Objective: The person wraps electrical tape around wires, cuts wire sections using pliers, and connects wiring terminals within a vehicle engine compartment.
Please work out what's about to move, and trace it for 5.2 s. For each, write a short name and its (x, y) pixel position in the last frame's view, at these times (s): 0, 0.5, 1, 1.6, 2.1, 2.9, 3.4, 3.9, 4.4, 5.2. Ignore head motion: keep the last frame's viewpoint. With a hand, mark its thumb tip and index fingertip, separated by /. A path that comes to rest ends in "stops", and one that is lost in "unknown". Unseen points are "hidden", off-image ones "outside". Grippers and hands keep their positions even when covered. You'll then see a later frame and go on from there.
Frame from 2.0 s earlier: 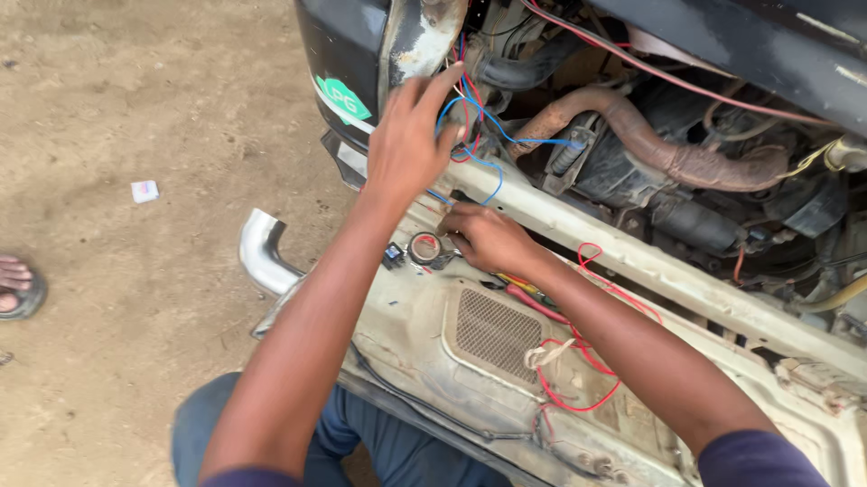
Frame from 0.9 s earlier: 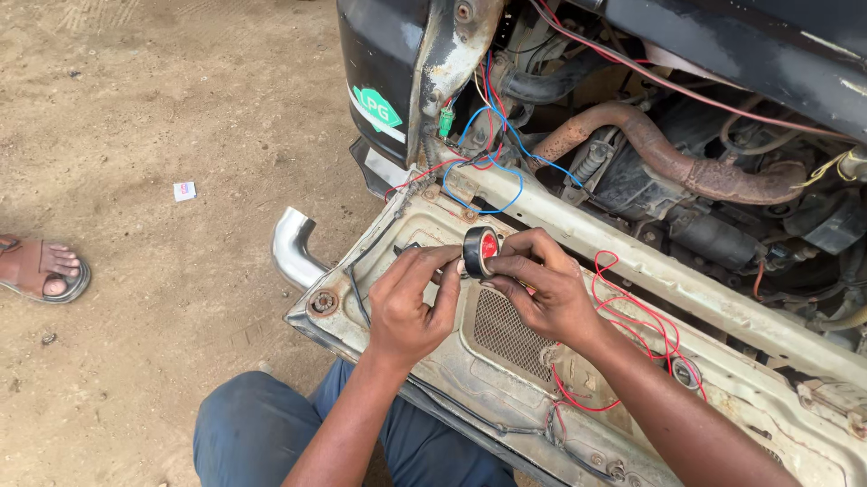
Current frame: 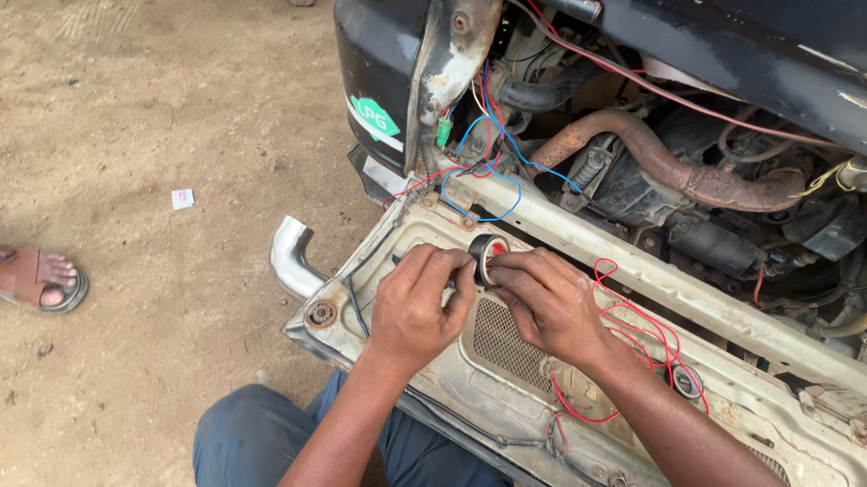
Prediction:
black electrical tape roll: (489, 258) (493, 255) (493, 251) (499, 227) (492, 150) (537, 81) (485, 143) (479, 132) (483, 125) (493, 82)
blue wire with terminal: (528, 161) (528, 161) (528, 161) (528, 161) (489, 113) (504, 99) (539, 134) (542, 139) (547, 130) (551, 99)
left hand: (464, 266)/(463, 258) (470, 258)/(468, 245) (480, 256)/(466, 219) (478, 208)/(481, 175) (464, 121)/(482, 93) (473, 114)/(482, 83) (474, 111)/(487, 85) (470, 116)/(487, 92) (468, 111)/(483, 97) (482, 100)/(484, 66)
right hand: (500, 290)/(493, 271) (504, 289)/(500, 267) (502, 282)/(501, 261) (506, 250)/(508, 236) (492, 169)/(490, 164) (539, 91)/(537, 86) (484, 160)/(488, 148) (475, 151)/(479, 134) (476, 143)/(479, 129) (505, 97)/(500, 93)

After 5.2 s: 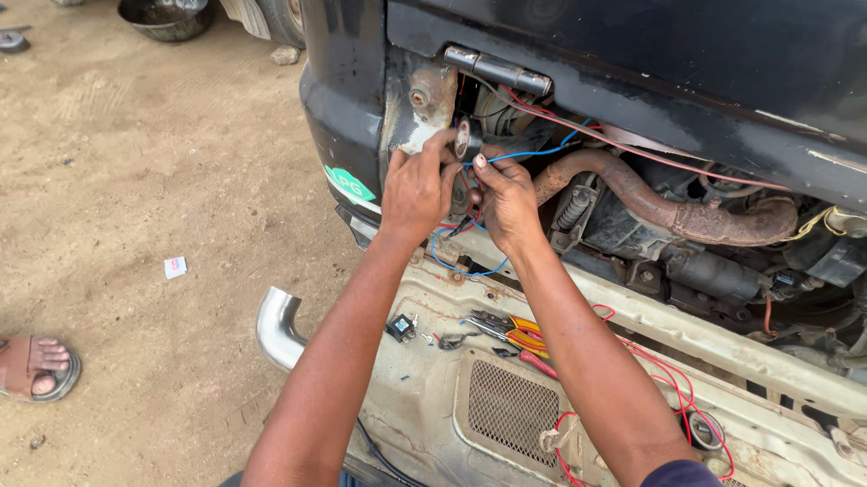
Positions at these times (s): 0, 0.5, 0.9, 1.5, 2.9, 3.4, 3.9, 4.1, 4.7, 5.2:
black electrical tape roll: (467, 139) (471, 171) (467, 188) (490, 161) (458, 177) (472, 185) (494, 171) (464, 155) (477, 193) (473, 148)
blue wire with terminal: (526, 154) (550, 167) (536, 154) (525, 141) (551, 171) (551, 144) (547, 122) (559, 135) (552, 172) (558, 161)
left hand: (455, 163)/(452, 133) (450, 170)/(459, 142) (448, 177)/(456, 165) (453, 173)/(454, 167) (444, 176)/(454, 158) (455, 176)/(456, 166) (458, 177)/(461, 169) (456, 174)/(457, 143) (454, 174)/(465, 174) (472, 173)/(468, 135)
right hand: (478, 157)/(474, 152) (499, 177)/(490, 171) (481, 172)/(483, 160) (470, 173)/(476, 161) (497, 149)/(485, 151) (472, 196)/(472, 166) (476, 180)/(488, 159) (483, 171)/(474, 159) (484, 168)/(487, 169) (483, 167)/(484, 171)

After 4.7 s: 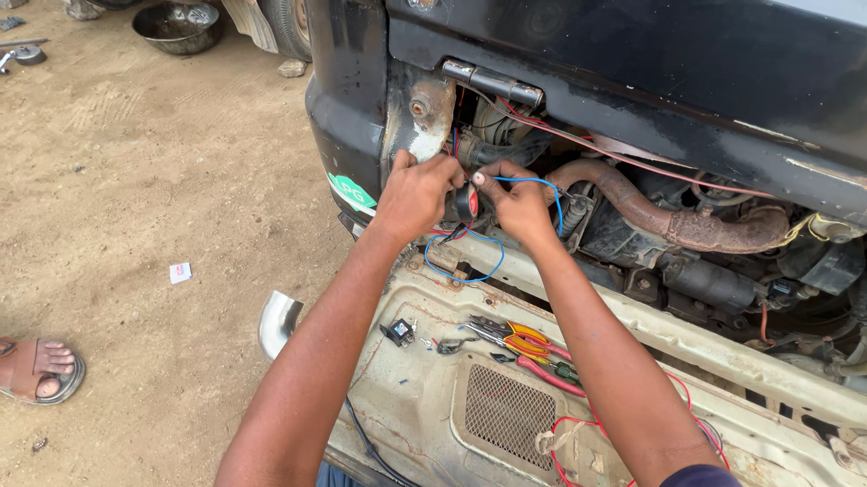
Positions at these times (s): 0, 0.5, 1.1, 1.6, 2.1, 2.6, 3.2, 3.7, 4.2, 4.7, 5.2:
black electrical tape roll: (467, 202) (462, 158) (455, 141) (457, 199) (458, 144) (446, 152) (458, 195) (460, 199) (466, 205) (468, 200) (437, 312)
blue wire with terminal: (539, 181) (545, 171) (545, 169) (545, 164) (550, 168) (545, 177) (544, 161) (544, 140) (540, 166) (539, 176) (508, 210)
left hand: (444, 183)/(454, 182) (461, 182)/(456, 145) (468, 155)/(451, 124) (462, 215)/(435, 197) (461, 178)/(467, 134) (454, 164)/(437, 132) (458, 216)/(449, 177) (457, 178)/(454, 172) (456, 174)/(458, 168) (445, 171)/(453, 166) (444, 177)/(447, 169)
right hand: (474, 177)/(477, 178) (473, 176)/(474, 180) (478, 172)/(479, 174) (471, 174)/(473, 177) (477, 172)/(477, 174) (475, 175)/(476, 178) (471, 169)/(472, 170) (477, 165)/(477, 177) (454, 193)/(453, 201) (455, 187)/(456, 192) (441, 325)/(438, 314)

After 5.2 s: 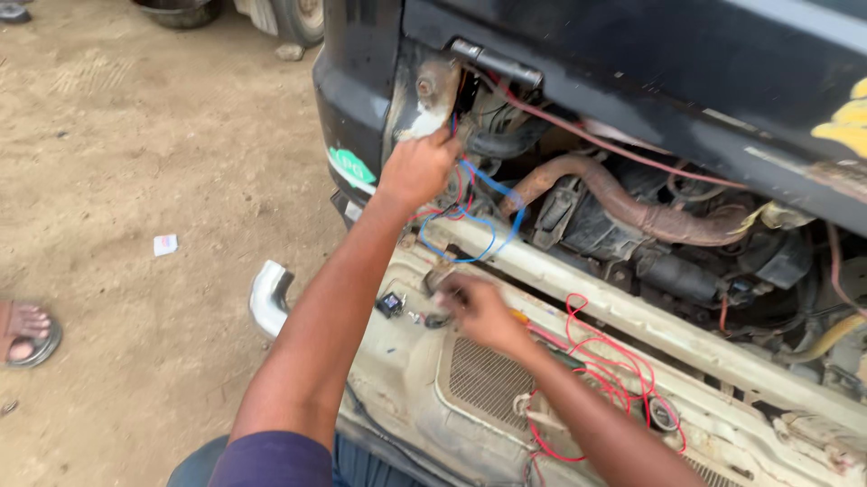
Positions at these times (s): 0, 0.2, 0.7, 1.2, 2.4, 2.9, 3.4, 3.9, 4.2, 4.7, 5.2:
black electrical tape roll: (439, 284) (424, 303) stops
blue wire with terminal: (508, 193) (525, 189) (515, 195) (522, 182) (489, 212) (474, 216) (462, 212) (482, 199) stops
left hand: (450, 159)/(452, 152) (453, 164)/(452, 159) (451, 171)/(455, 163) (452, 161)/(446, 156) (473, 218)/(490, 196) (449, 223)/(464, 215) (537, 395)/(560, 382) (406, 339)/(416, 317) (363, 323)/(368, 301) (351, 312)/(357, 293) (354, 324)/(359, 306)
right hand: (442, 298)/(440, 287) (428, 320)/(424, 302) (544, 205)/(529, 188) (537, 197)/(532, 189) (499, 214)/(500, 210) (489, 218)/(496, 214) (479, 246)/(480, 226) (486, 264)/(489, 245) (486, 270)/(488, 252) (480, 303)/(477, 288) (450, 311)/(446, 297)

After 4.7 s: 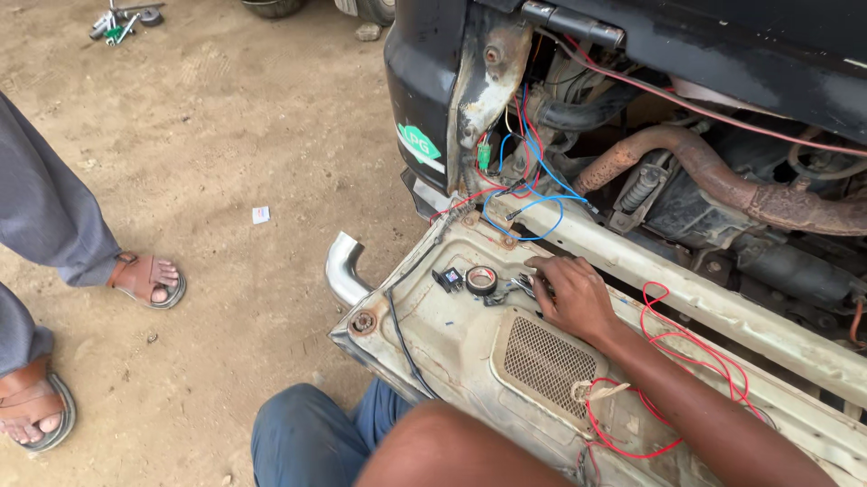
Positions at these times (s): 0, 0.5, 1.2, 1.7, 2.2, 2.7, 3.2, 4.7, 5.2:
black electrical tape roll: (481, 280) (481, 280) (481, 280) (468, 261) (507, 273) (478, 260) (486, 255) (485, 244) (475, 252)
small black relay: (450, 279) (450, 279) (450, 279) (450, 279) (440, 263) (410, 282) stops
black tape scrap: (493, 299) (493, 299) (493, 299) (490, 286) (487, 274) hidden hidden hidden hidden
left hand: (402, 275)/(408, 257) (404, 287)/(410, 269) (545, 362)/(558, 347) (470, 368)/(482, 354) (441, 275)/(451, 253) (420, 302)/(426, 282) (405, 251)/(399, 241) (480, 281)/(484, 279) (366, 212)/(359, 186)
right hand: (535, 278)/(532, 262) (502, 283)/(498, 269) (508, 285)/(503, 269) (474, 280)/(460, 245) (519, 298)/(500, 263) (469, 276)/(464, 250) (432, 221)/(427, 211) (510, 274)/(501, 261) (494, 288)/(492, 275)

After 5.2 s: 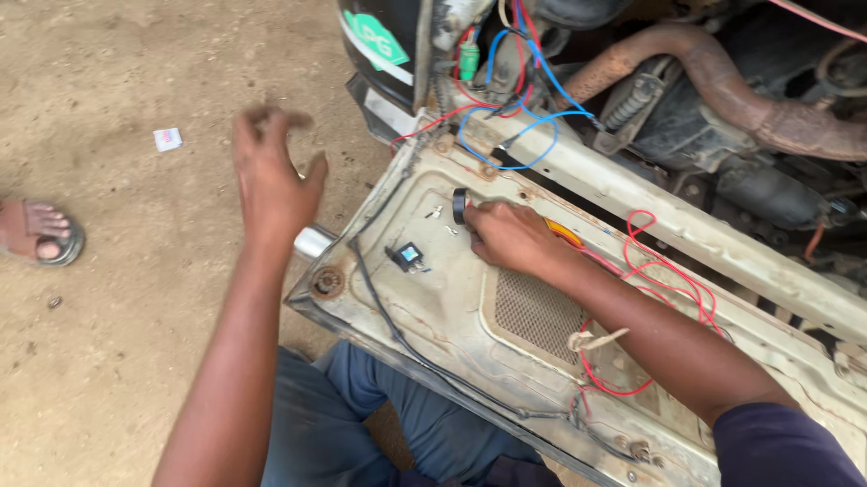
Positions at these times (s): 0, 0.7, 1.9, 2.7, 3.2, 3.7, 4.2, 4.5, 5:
black electrical tape roll: (462, 206) (428, 197) (428, 197) (459, 224) (455, 217) stops
thin red wire: (436, 122) (436, 122) (436, 122) (436, 122) (440, 116) (470, 91) (459, 206) (539, 237) (553, 246)
left hand: (325, 164)/(312, 130) (394, 265)/(391, 248) (316, 188)/(311, 165) (394, 178)/(388, 147) (420, 151)/(413, 123) (444, 126)/(427, 123) (392, 336)/(397, 303) (496, 351)/(504, 306) (490, 137)/(486, 124)
right hand: (482, 243)/(479, 227) (424, 177)/(412, 149) (415, 212)/(397, 175) (463, 250)/(447, 210) (496, 217)/(490, 189) (538, 234)/(525, 216) (512, 217)/(509, 165) (498, 194)/(482, 159) (519, 192)/(508, 162)

